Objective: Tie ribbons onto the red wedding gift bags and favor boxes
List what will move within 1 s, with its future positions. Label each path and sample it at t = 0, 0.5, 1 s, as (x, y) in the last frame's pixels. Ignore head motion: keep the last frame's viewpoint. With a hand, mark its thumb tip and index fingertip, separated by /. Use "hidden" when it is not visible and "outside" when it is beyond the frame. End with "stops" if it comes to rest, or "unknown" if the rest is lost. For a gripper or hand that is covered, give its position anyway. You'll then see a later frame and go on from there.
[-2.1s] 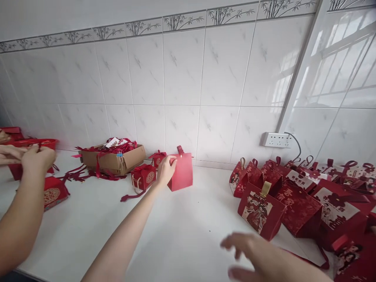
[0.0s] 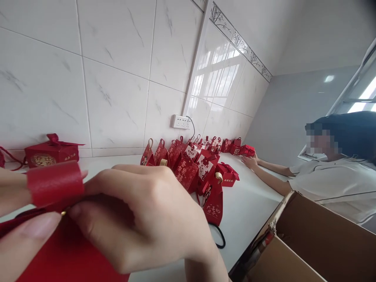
plain red gift bag with loop handle: (62, 247) (59, 248) (119, 255)
right hand: (83, 213)/(55, 203) (79, 217)/(63, 185) (120, 179)/(118, 195)

